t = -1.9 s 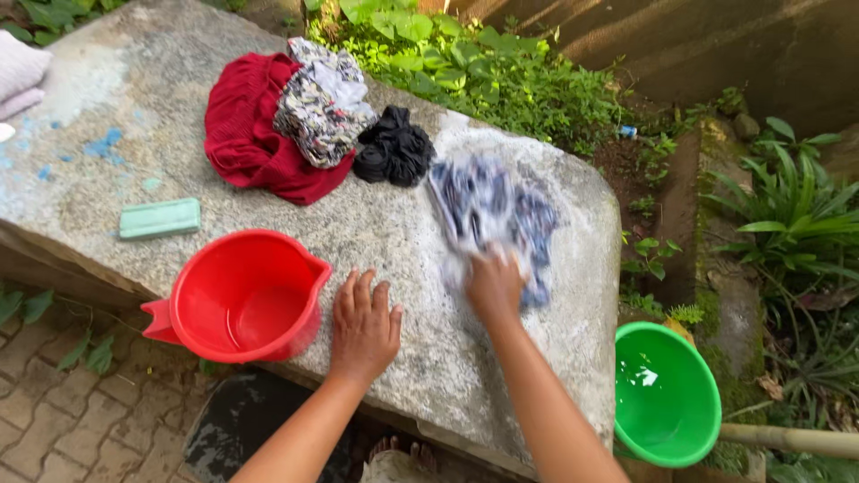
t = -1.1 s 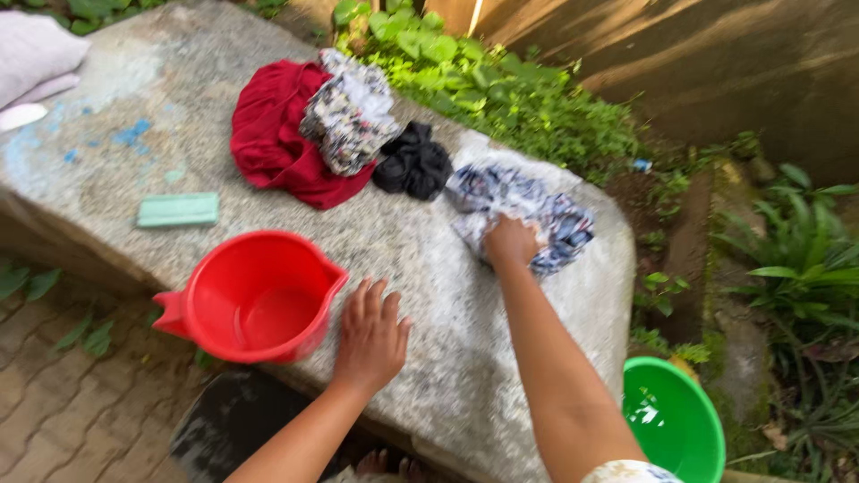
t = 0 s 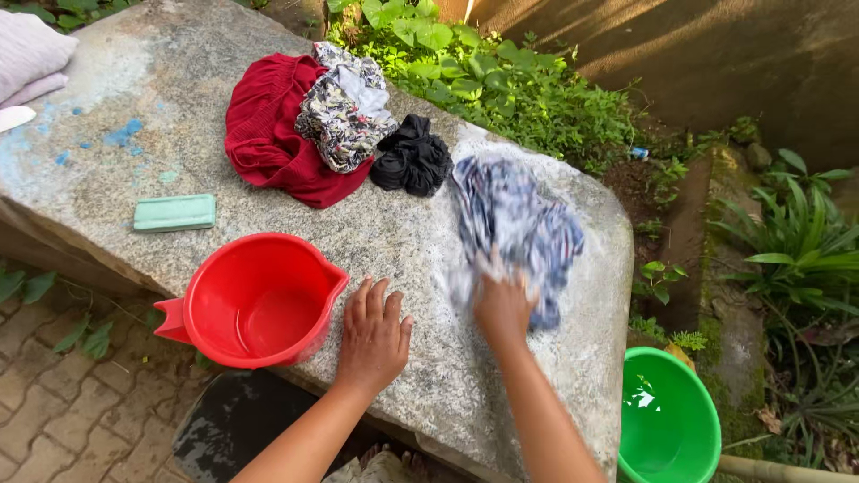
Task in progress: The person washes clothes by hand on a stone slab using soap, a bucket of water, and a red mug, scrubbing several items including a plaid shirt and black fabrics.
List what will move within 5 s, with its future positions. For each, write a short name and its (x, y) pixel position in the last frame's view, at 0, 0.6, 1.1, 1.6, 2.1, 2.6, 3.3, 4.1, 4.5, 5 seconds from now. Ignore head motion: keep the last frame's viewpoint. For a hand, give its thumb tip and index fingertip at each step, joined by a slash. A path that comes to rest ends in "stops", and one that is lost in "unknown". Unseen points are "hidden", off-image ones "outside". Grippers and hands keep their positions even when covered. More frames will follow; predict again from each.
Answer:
blue plaid shirt: (515, 233) (516, 251) (504, 237) (484, 239) (523, 222) (524, 240) (524, 240) (542, 200) (465, 266) (459, 284)
black cloth: (411, 157) (411, 157) (411, 157) (411, 157) (411, 157) (410, 163) (455, 254) (422, 214) stops
right hand: (482, 278)/(480, 259) (487, 313)/(485, 284) (497, 246)/(519, 233) (493, 192)/(509, 189) (566, 164)/(575, 169) (423, 182)/(446, 134) (502, 299)/(499, 279) (568, 169)/(574, 157) (457, 268)/(486, 225) (442, 263)/(481, 224)

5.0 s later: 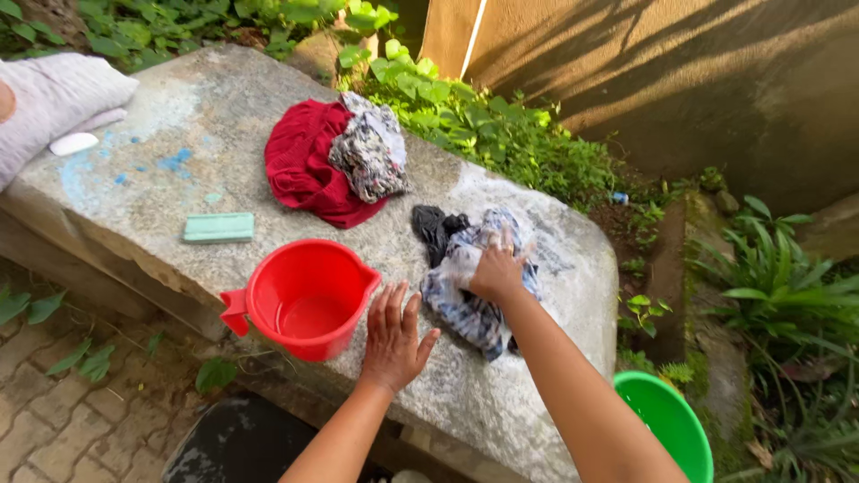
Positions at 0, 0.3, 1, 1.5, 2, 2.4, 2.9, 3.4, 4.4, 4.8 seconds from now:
blue plaid shirt: (478, 279) (482, 251) (473, 270) (471, 274) (476, 241) (465, 269) (487, 279) (485, 276) (455, 250) (463, 251)
right hand: (451, 274)/(486, 238) (479, 220)/(513, 210) (454, 275)/(465, 239) (487, 266)/(498, 255) (482, 230)/(491, 214) (456, 292)/(474, 252) (506, 285)/(508, 257) (487, 294)/(497, 256) (456, 252)/(466, 227) (449, 234)/(470, 219)

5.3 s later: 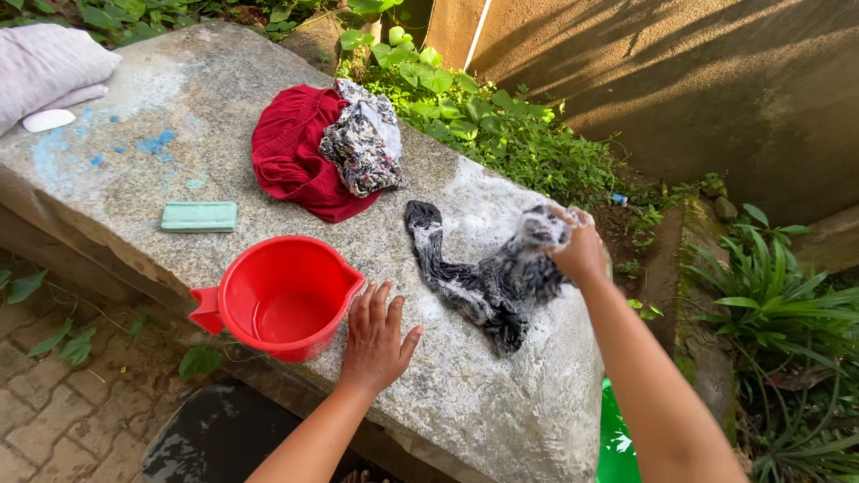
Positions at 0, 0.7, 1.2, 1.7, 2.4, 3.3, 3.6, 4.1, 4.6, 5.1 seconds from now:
blue plaid shirt: (530, 258) (544, 230) (495, 276) (497, 255) (478, 146) (456, 175) stops
black cloth: (463, 286) (482, 220) (454, 259) (462, 236) (496, 252) (534, 214) (582, 195) (527, 264) (518, 260) (493, 273)
right hand: (547, 251)/(552, 215) (514, 230)/(527, 210) (506, 300)/(511, 269) (498, 230)/(503, 225) (497, 114)/(523, 104) (551, 204)/(567, 197) (582, 177)/(607, 146) (486, 295)/(504, 279) (496, 274)/(503, 254) (484, 234)/(511, 211)

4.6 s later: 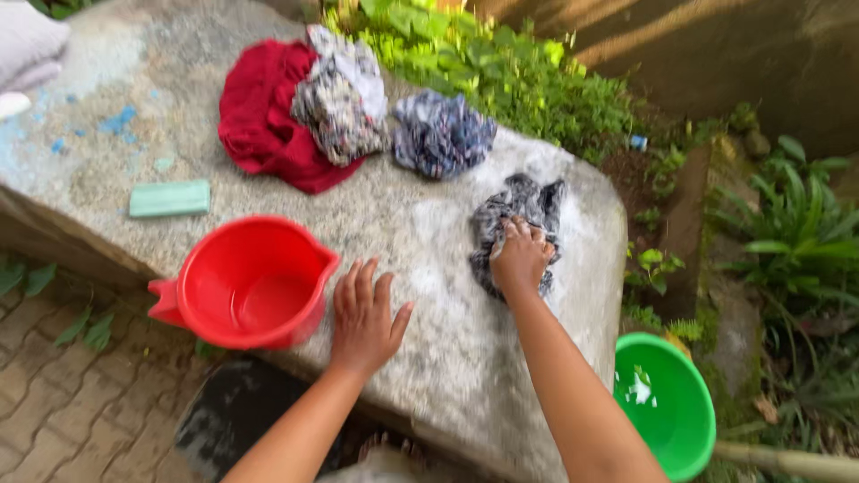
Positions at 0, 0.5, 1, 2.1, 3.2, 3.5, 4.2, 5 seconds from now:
black cloth: (517, 228) (488, 246) (519, 258) (519, 221) (530, 206) (520, 230) (521, 191) (517, 212)
right hand: (497, 242)/(504, 220) (481, 200)/(511, 171) (540, 154)/(567, 146) (488, 234)/(511, 225) (486, 218)/(502, 205) (487, 247)/(496, 236) (479, 231)/(494, 209) (474, 216)/(484, 207)

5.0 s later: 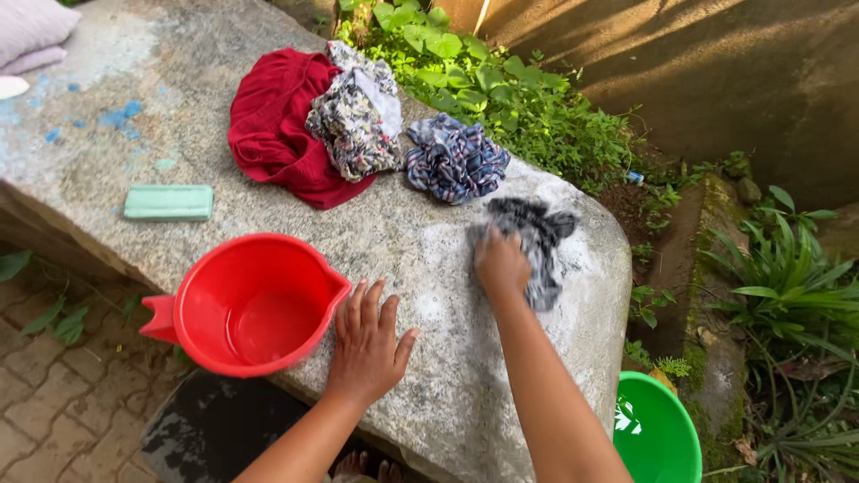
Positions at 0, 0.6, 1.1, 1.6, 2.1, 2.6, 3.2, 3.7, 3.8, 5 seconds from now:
black cloth: (529, 244) (516, 248) (502, 246) (510, 231) (514, 240) (519, 257) (505, 295) (506, 302) (516, 314) (525, 258)
right hand: (480, 240)/(489, 232) (438, 240)/(451, 232) (427, 256)/(431, 249) (457, 250)/(469, 240) (478, 276)/(486, 265) (483, 304)/(494, 288) (499, 281)/(514, 267) (494, 268)/(500, 251) (502, 276)/(504, 256) (495, 338)/(528, 337)

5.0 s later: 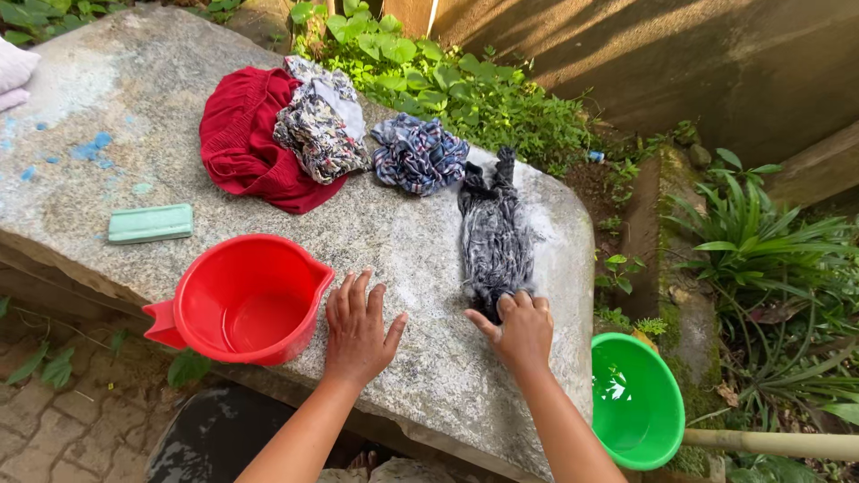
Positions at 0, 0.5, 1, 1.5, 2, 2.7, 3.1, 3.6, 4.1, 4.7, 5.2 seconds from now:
black cloth: (494, 239) (490, 241) (493, 247) (496, 229) (492, 220) (485, 218) (475, 231) (499, 176) (487, 227) (487, 213) (460, 238)
right hand: (474, 314)/(505, 311) (483, 302)/(507, 282) (495, 292)/(493, 274) (494, 281)/(496, 250) (470, 278)/(480, 257) (434, 228)/(445, 218) (398, 242)/(403, 225) (538, 106)/(533, 113) (485, 255)/(488, 252) (448, 251)/(457, 241) (407, 286)/(408, 269)

